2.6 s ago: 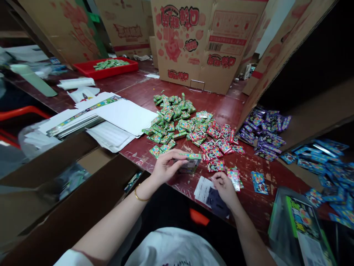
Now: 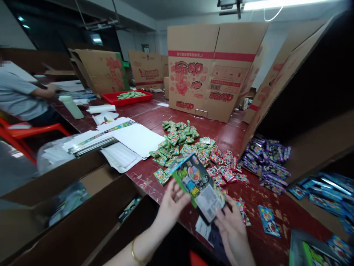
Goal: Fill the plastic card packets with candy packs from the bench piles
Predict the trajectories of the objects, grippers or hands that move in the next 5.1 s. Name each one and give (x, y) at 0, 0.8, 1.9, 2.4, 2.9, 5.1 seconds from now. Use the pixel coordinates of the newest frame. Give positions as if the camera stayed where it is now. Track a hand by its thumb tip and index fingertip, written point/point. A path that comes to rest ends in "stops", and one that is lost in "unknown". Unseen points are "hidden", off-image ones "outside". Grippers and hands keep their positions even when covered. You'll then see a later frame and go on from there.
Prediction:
black and green plastic card packet: (198, 188) (190, 191) (186, 199) (188, 202) (188, 201) outside
left hand: (189, 196)/(186, 182) (185, 191)/(186, 181) (184, 198)/(187, 190) stops
right hand: (220, 206)/(226, 193) (206, 178)/(201, 167) (198, 196)/(205, 176) (196, 201)/(196, 186) (198, 195)/(196, 178) outside

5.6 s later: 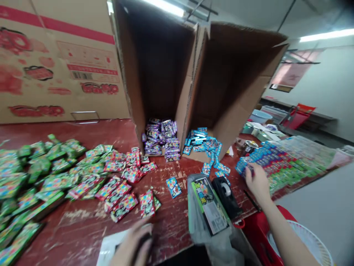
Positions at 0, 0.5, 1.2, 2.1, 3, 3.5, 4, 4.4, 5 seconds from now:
black and green plastic card packet: (248, 169) (249, 179) hidden hidden hidden hidden hidden hidden hidden
black and green plastic card packet: (210, 205) (211, 207) (173, 216) (154, 253) (161, 245) (157, 247) (155, 245) (159, 252) (154, 232)
left hand: (156, 241)/(160, 227) (215, 261)/(217, 227) (154, 231)/(164, 220) (156, 235)/(148, 244) (142, 250)/(136, 254) (150, 243)/(137, 256) (150, 240)/(139, 252) (135, 259)/outside (63, 247)/(68, 245)
right hand: (244, 170)/(241, 165) (199, 194)/(203, 184) (173, 209)/(172, 219) (174, 221)/(169, 204) (174, 220)/(177, 228) (167, 230)/(165, 239) (153, 233)/(151, 245) (184, 214)/(184, 224) (171, 223)/(174, 233)

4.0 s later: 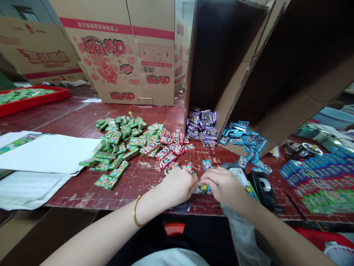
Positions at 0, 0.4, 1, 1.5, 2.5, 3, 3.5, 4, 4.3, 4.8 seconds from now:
black and green plastic card packet: (202, 188) (204, 193) (200, 182) (191, 190) (185, 192) (191, 174) (174, 164) (168, 174) (169, 183) (162, 195)
blue candy pack: hidden hidden hidden hidden hidden hidden (225, 140) (226, 139) (207, 156) (191, 174)
left hand: (200, 183)/(191, 188) (192, 189)/(181, 200) (163, 161)/(161, 164) (184, 170)/(189, 178) (182, 181)/(183, 180) (180, 161)/(181, 161) (167, 159)/(168, 160) (164, 169)/(165, 166) (168, 171)/(172, 169) (172, 176)/(176, 180)
right hand: (204, 179)/(201, 186) (226, 177)/(225, 185) (216, 179)/(217, 188) (203, 186)/(200, 190) (197, 170)/(195, 168) (198, 173)/(195, 171) (225, 145)/(221, 137) (222, 140)/(223, 138) (208, 154)/(212, 146) (194, 168)/(187, 168)

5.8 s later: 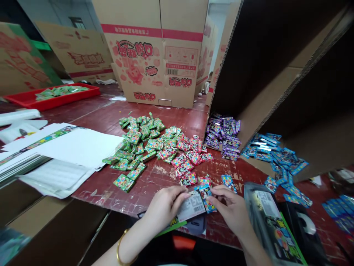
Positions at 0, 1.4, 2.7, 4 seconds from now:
black and green plastic card packet: (177, 214) (173, 206) (164, 213) (162, 208)
purple candy pack: hidden (228, 166) (187, 182) hidden
left hand: (188, 194)/(190, 194) (179, 185)/(182, 185) (176, 191)/(177, 195) (175, 185)/(175, 190)
right hand: (210, 196)/(210, 193) (228, 161)/(229, 160) (192, 181)/(191, 187) (195, 181)/(196, 181)

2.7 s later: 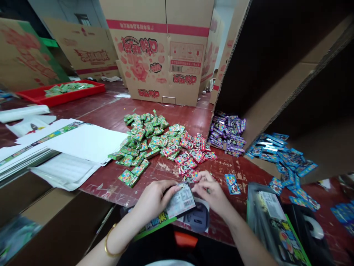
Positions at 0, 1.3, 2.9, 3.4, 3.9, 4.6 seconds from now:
black and green plastic card packet: (167, 209) (166, 204) (161, 190) (141, 180) (133, 185) (132, 190)
left hand: (180, 188)/(180, 191) (179, 182)/(179, 186) (166, 172)/(164, 176) (156, 165)/(166, 169) (152, 171)/(149, 173) (132, 165)/(136, 169)
right hand: (196, 179)/(195, 184) (199, 179)/(199, 179) (227, 168)/(229, 165) (228, 187)/(235, 191) (224, 147)/(226, 149) (164, 143)/(167, 140)

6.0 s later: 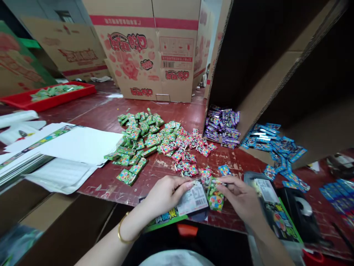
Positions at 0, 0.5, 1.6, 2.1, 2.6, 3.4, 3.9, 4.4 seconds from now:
black and green plastic card packet: (178, 206) (181, 200) (131, 183) (131, 190) (140, 194) (151, 192) (155, 186) (155, 186)
green candy pack: (216, 195) (207, 179) hidden hidden hidden hidden hidden hidden
white sticker sheet: (188, 205) (188, 205) (188, 205) (188, 205) (188, 205) (188, 205) (197, 203) (195, 208)
dark gray plastic stand: (199, 215) (199, 215) (199, 215) (199, 215) (199, 215) (197, 207) (228, 209) hidden
left hand: (193, 187)/(199, 189) (196, 181)/(197, 184) (140, 193)/(137, 193) (140, 204)/(143, 194) (141, 206)/(145, 199) (153, 163)/(150, 161) (187, 206)/(193, 190) (187, 207)/(177, 205)
right hand: (219, 185)/(218, 182) (208, 191)/(210, 185) (164, 186)/(161, 175) (159, 194)/(151, 191) (159, 188)/(155, 189) (192, 215)/(189, 203) (216, 207)/(217, 194) (210, 188)/(211, 200)

